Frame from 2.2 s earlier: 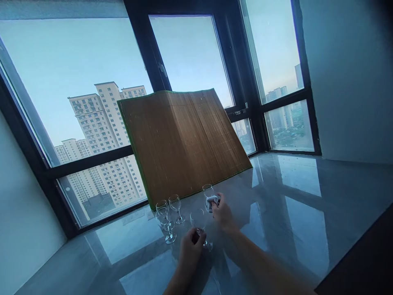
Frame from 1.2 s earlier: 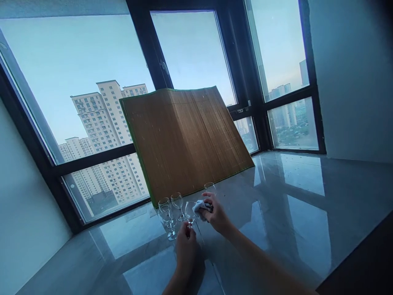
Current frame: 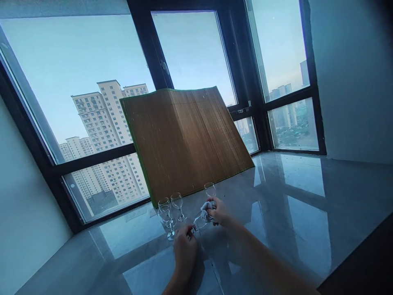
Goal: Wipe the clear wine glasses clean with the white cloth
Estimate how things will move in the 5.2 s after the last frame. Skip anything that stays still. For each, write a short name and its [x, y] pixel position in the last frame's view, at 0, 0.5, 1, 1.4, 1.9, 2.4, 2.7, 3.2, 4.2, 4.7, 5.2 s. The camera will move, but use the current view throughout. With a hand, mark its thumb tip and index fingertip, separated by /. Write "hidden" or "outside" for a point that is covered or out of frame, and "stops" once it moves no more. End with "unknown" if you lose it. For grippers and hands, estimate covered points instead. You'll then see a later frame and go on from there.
white cloth: [208, 209] [207, 221] [205, 228] [206, 224] [214, 203] [202, 222] [203, 231] [209, 214] [219, 204] [214, 211] [210, 208]
clear wine glass: [199, 223] [199, 229] [199, 233] [198, 230] [195, 228] [199, 222] [201, 218] [214, 203] [225, 197] [220, 198] [220, 198]
left hand: [191, 233]/[195, 228] [189, 238]/[195, 235] stops
right hand: [205, 210]/[207, 202] [208, 227]/[203, 213] [206, 231]/[199, 218] [207, 223]/[200, 216] [216, 204]/[209, 200] [202, 222]/[200, 208] [200, 225]/[198, 210] [209, 213]/[211, 196] [222, 201]/[231, 196] [218, 211]/[221, 200] [213, 206]/[218, 197]

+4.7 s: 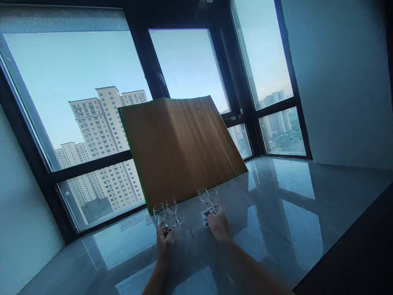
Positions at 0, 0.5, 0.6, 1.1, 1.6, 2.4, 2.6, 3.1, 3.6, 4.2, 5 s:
white cloth: [208, 216] [203, 214] [196, 216] [189, 221] [191, 222] [194, 222] [193, 221] [193, 225] [193, 224] [186, 224] [186, 228]
clear wine glass: [165, 223] [168, 223] [172, 223] [179, 229] [182, 229] [182, 228] [182, 228] [182, 228] [183, 227] [180, 226] [183, 229]
left hand: [171, 228]/[165, 222] [174, 229]/[169, 221] [174, 230]/[170, 221] [183, 239]/[186, 226] [180, 239]/[182, 225] [177, 236]/[181, 222] [176, 236]/[180, 222] [176, 236]/[180, 222] [182, 237]/[182, 221] [178, 234]/[176, 220] [184, 238]/[183, 221]
right hand: [211, 216]/[214, 205] [206, 212]/[211, 202] [198, 216]/[200, 206] [191, 221]/[191, 209] [194, 222]/[192, 208] [197, 220]/[197, 204] [196, 220]/[198, 205] [195, 226]/[194, 211] [195, 224]/[195, 208] [192, 234]/[188, 209] [190, 240]/[184, 212]

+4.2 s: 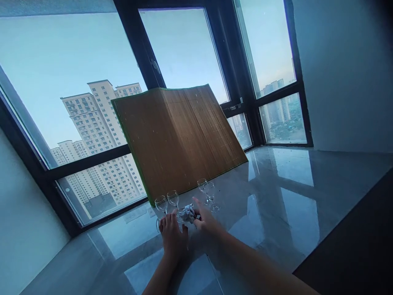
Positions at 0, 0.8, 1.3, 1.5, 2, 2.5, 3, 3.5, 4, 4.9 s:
left hand: [180, 224]/[178, 210] [186, 227]/[184, 211] [191, 222]/[184, 210] [189, 222]/[183, 210] [189, 220]/[183, 210] stops
right hand: [194, 223]/[189, 200] [192, 228]/[185, 203] [193, 212]/[189, 205] [193, 214]/[190, 205] [191, 214]/[191, 205] [189, 212]/[190, 204] [190, 211]/[192, 204] [190, 211]/[193, 201] stops

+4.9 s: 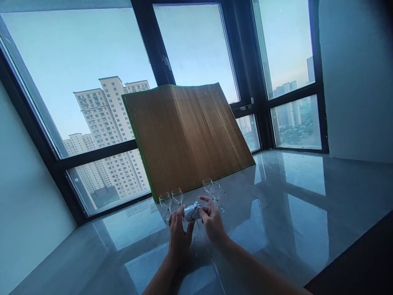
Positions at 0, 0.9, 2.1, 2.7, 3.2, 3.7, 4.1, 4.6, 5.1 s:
white cloth: [193, 211] [196, 210] [195, 217] [196, 208] [188, 229] [187, 240] [186, 240] [194, 222] [195, 219]
clear wine glass: [187, 214] [188, 213] [172, 213] [178, 214] [180, 213] [181, 215] [184, 215] [190, 200] [193, 196]
left hand: [190, 219]/[185, 207] [190, 219]/[185, 207] [176, 210]/[168, 209] [183, 213]/[172, 207] [168, 214]/[170, 213] [163, 216]/[158, 211] [164, 215]/[162, 209] stops
right hand: [197, 207]/[198, 198] [204, 202]/[205, 198] [199, 227]/[193, 209] [197, 213]/[196, 201] [196, 234]/[184, 223] [193, 245]/[181, 226] [192, 243]/[180, 226] [199, 224]/[194, 215] [200, 221]/[195, 213]

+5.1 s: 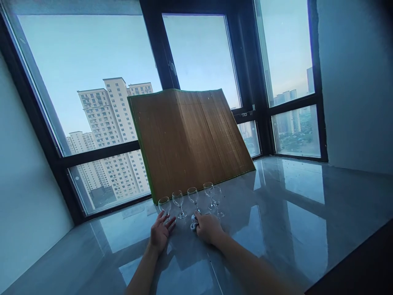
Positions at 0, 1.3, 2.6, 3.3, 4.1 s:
white cloth: [195, 222] hidden [191, 210] [195, 218] [192, 221]
clear wine glass: [165, 210] [176, 213] [182, 213] [189, 219] [188, 222]
left hand: [166, 217]/[165, 211] [178, 217]/[171, 211] [183, 219]/[178, 209] [190, 224]/[189, 213] [194, 228]/[188, 216]

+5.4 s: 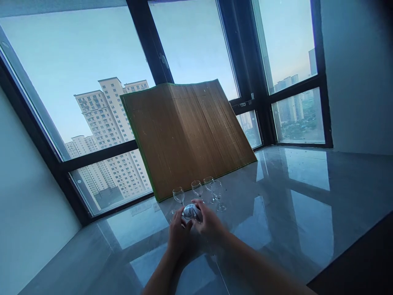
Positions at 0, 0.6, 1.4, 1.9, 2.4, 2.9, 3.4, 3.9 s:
white cloth: [192, 212] [194, 212] [200, 202] [196, 218] [195, 233] [203, 235] stops
clear wine glass: [187, 214] [189, 213] [183, 214] [175, 215] [179, 216] [193, 216] [200, 204] [201, 199]
left hand: [190, 220]/[187, 208] [193, 222]/[186, 208] [188, 215]/[183, 209] [179, 214]/[181, 209] [185, 212]/[179, 209] [199, 221]/[192, 206] [198, 221]/[191, 208] [176, 213]/[173, 209]
right hand: [195, 220]/[191, 203] [201, 215]/[193, 201] [206, 205]/[206, 191] [203, 217]/[198, 205] [194, 227]/[192, 206] [192, 223]/[193, 196] [199, 207]/[206, 189] [204, 208]/[207, 190]

